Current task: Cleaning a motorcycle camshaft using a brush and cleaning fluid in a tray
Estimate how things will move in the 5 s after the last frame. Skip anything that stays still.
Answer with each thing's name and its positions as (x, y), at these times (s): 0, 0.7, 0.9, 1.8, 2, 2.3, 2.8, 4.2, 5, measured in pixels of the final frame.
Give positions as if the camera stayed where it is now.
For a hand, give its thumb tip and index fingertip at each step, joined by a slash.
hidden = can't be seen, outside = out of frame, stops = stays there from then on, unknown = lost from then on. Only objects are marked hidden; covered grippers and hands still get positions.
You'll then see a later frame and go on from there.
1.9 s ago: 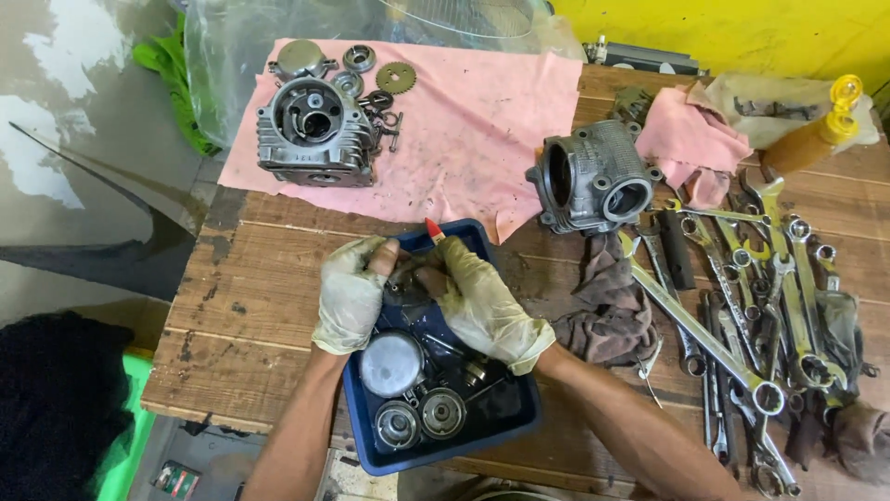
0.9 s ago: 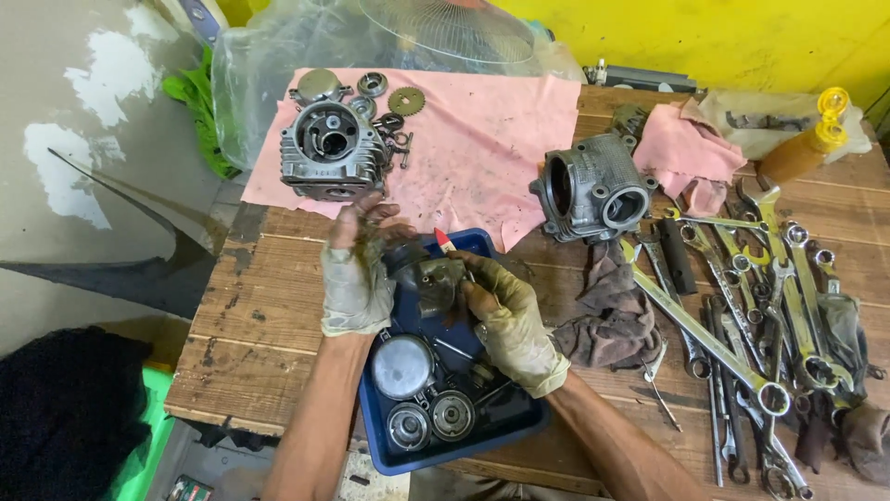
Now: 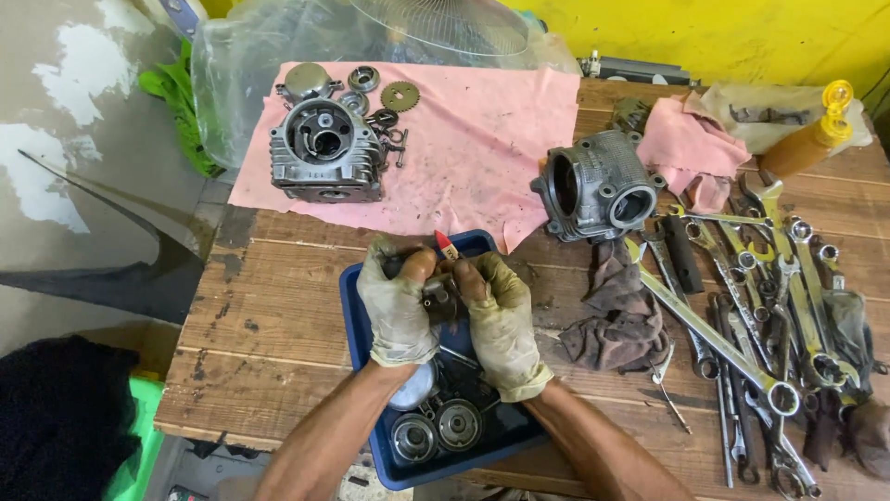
dark metal piston: (435, 296) (430, 301) (426, 300) (431, 305) (434, 303) (434, 306) (411, 290) (406, 298) (414, 304)
small dark piece of sandpaper: hidden hidden (437, 289) hidden hidden hidden hidden (410, 284) (420, 290)
left hand: (442, 248)/(427, 246) (426, 259)/(416, 259) (419, 254)/(412, 263) (426, 261)/(419, 258) (432, 261)/(421, 261) (431, 260)/(420, 258) (395, 244)/(388, 249) (398, 249)/(393, 255) (402, 255)/(402, 258)
right hand: (452, 260)/(443, 267) (453, 278)/(445, 288) (446, 300)/(443, 292) (458, 282)/(448, 296) (459, 281)/(450, 288) (455, 282)/(442, 284) (462, 316)/(446, 300) (425, 308)/(419, 291) (414, 356)/(429, 293)

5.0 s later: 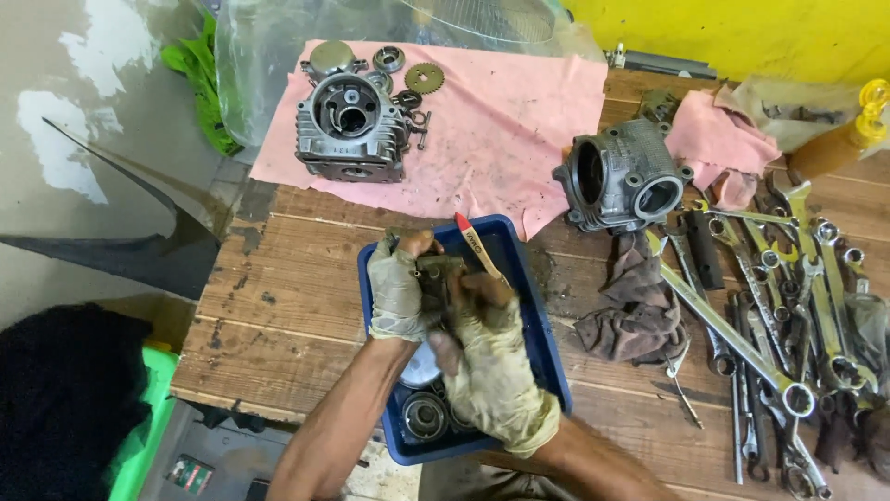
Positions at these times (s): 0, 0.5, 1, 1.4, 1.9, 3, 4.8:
dark metal piston: (435, 283) (436, 283) (445, 288) (454, 300) (452, 291) (452, 288) (439, 280)
small dark piece of sandpaper: (444, 267) (445, 269) (452, 273) (481, 272) (502, 276) (485, 294) hidden
left hand: (423, 234)/(424, 237) (429, 234)/(424, 243) (440, 237)/(440, 242) (451, 244)/(449, 249) (437, 241)/(434, 248) (435, 248)/(421, 251) (417, 227)/(414, 235)
right hand: (435, 333)/(453, 270) (429, 336)/(453, 269) (431, 335)/(454, 269) (504, 255)/(478, 236) (487, 287)/(514, 243) (484, 306)/(486, 309) (485, 311)/(491, 305)

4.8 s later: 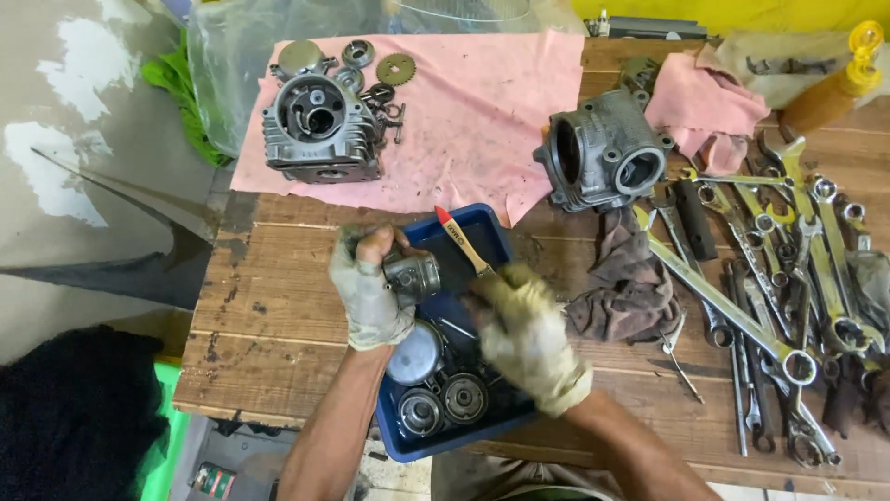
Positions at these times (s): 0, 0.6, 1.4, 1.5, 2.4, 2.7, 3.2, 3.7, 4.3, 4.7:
dark metal piston: (413, 274) (405, 270) (432, 277) (430, 275) (439, 281) (443, 292) (445, 304) (437, 297) (436, 305) (440, 309)
small dark piece of sandpaper: hidden (426, 261) hidden hidden hidden hidden (490, 299) hidden hidden hidden
left hand: (384, 223)/(384, 231) (385, 220)/(387, 227) (424, 227)/(436, 245) (420, 225)/(439, 245) (434, 233)/(456, 252) (427, 237)/(451, 248) (408, 248)/(448, 257) (419, 291)/(439, 269) (415, 300)/(437, 274) (427, 304)/(443, 274)
right hand: (466, 301)/(471, 294) (420, 279)/(428, 257) (434, 282)/(449, 279) (438, 286)/(447, 282) (448, 310)/(463, 296) (452, 301)/(472, 289) (474, 282)/(488, 278) (450, 286)/(449, 271) (450, 285)/(446, 274) (453, 284)/(447, 280)

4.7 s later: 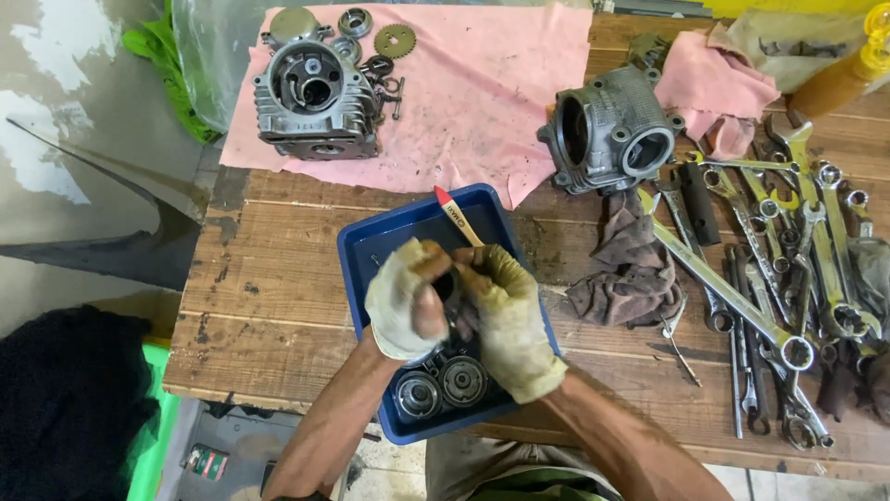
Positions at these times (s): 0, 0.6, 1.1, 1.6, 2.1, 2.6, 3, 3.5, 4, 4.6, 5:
dark metal piston: (444, 291) (431, 293) (429, 295) (436, 303) (427, 273) (419, 267) (418, 272) (440, 262) (423, 266) (415, 276) (424, 280)
small dark piece of sandpaper: hidden (486, 257) (453, 273) (467, 268) (496, 240) (486, 244) (476, 250) (488, 249) (481, 259) (448, 259) (459, 264)
left hand: (431, 286)/(447, 256) (405, 296)/(429, 262) (402, 310)/(425, 269) (453, 333)/(431, 273) (472, 269)/(439, 234) (457, 264)/(431, 242) (457, 262)/(426, 241) (485, 262)/(447, 241) (461, 247)/(441, 239) (390, 246)/(413, 251) (399, 253)/(418, 259)
right hand: (458, 265)/(451, 262) (491, 230)/(478, 237) (461, 302)/(471, 282) (465, 271)/(464, 258) (457, 243)/(457, 248) (457, 246)/(454, 262) (493, 220)/(475, 241) (472, 241)/(468, 254) (490, 254)/(499, 247) (433, 267)/(437, 261) (448, 276)/(447, 269)

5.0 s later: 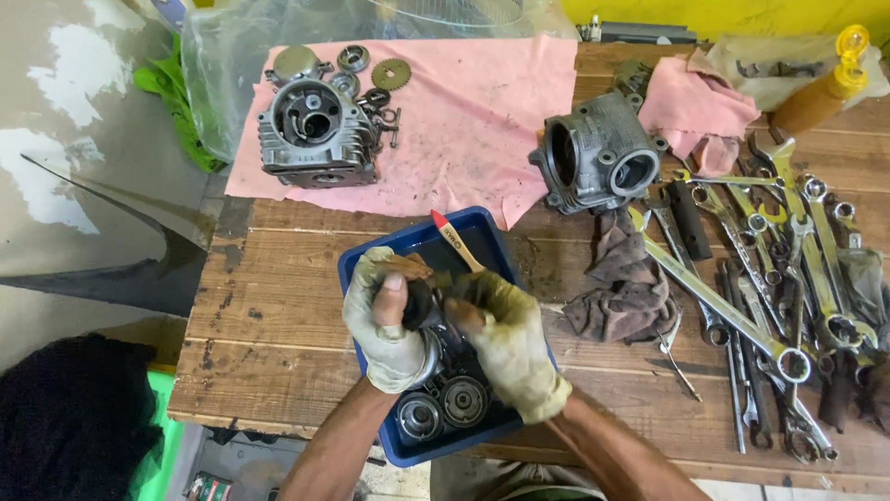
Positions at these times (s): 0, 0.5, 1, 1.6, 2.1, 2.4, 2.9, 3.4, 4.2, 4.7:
dark metal piston: (419, 302) (430, 309) (414, 299) (422, 311) (422, 307) (421, 308) (421, 312) (425, 309) (436, 325) (430, 317)
left hand: (394, 277)/(413, 281) (400, 274)/(420, 278) (386, 267)/(407, 275) (385, 274)/(406, 282) (386, 271)/(407, 280) (391, 268)/(412, 275) (399, 281)/(424, 281) (404, 283)/(427, 288) (397, 304)/(418, 287) (405, 294)/(430, 295)
right hand: (443, 297)/(442, 290) (444, 273)/(443, 280) (439, 296)/(435, 285) (438, 295)/(441, 289) (446, 284)/(449, 291) (438, 278)/(443, 285) (427, 292)/(448, 297) (451, 310)/(465, 297) (454, 299)/(459, 281) (452, 295)/(456, 285)

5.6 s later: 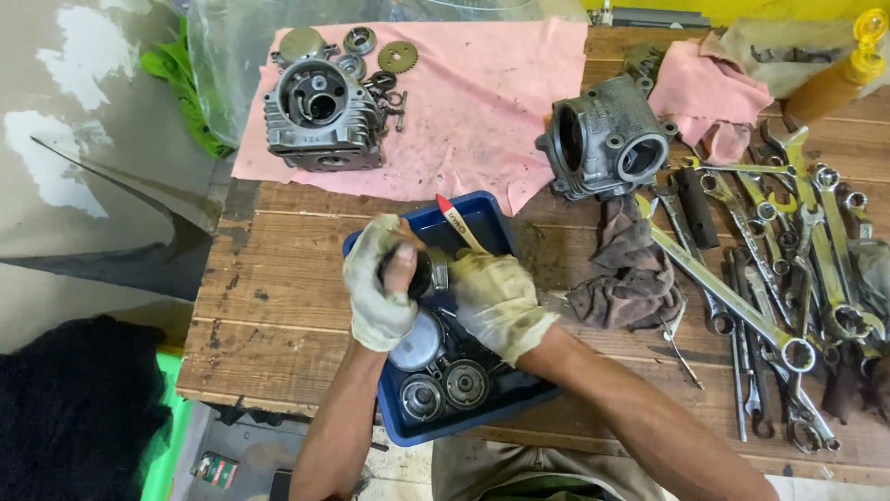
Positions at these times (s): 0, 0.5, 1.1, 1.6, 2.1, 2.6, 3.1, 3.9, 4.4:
dark metal piston: (424, 273) (408, 262) (403, 270) (405, 263) (405, 253) (429, 255) (433, 256) (437, 265) (453, 267)
small dark piece of sandpaper: (450, 255) (442, 246) (430, 256) (430, 251) (455, 220) (463, 230) (464, 237) (473, 246) (486, 257)
left hand: (401, 241)/(415, 249) (386, 230)/(405, 238) (373, 241)/(394, 245) (375, 236)/(386, 240) (424, 229)/(412, 203) (426, 230)/(430, 215) (426, 223)/(429, 216) (450, 240)/(445, 220) (477, 260)/(471, 226)
right hand: (445, 282)/(446, 266) (430, 252)/(435, 241) (422, 264)/(433, 251) (422, 259)/(432, 243) (436, 233)/(444, 216) (453, 244)/(455, 223) (449, 262)/(457, 229) (500, 266)/(498, 236) (480, 254)/(491, 259)

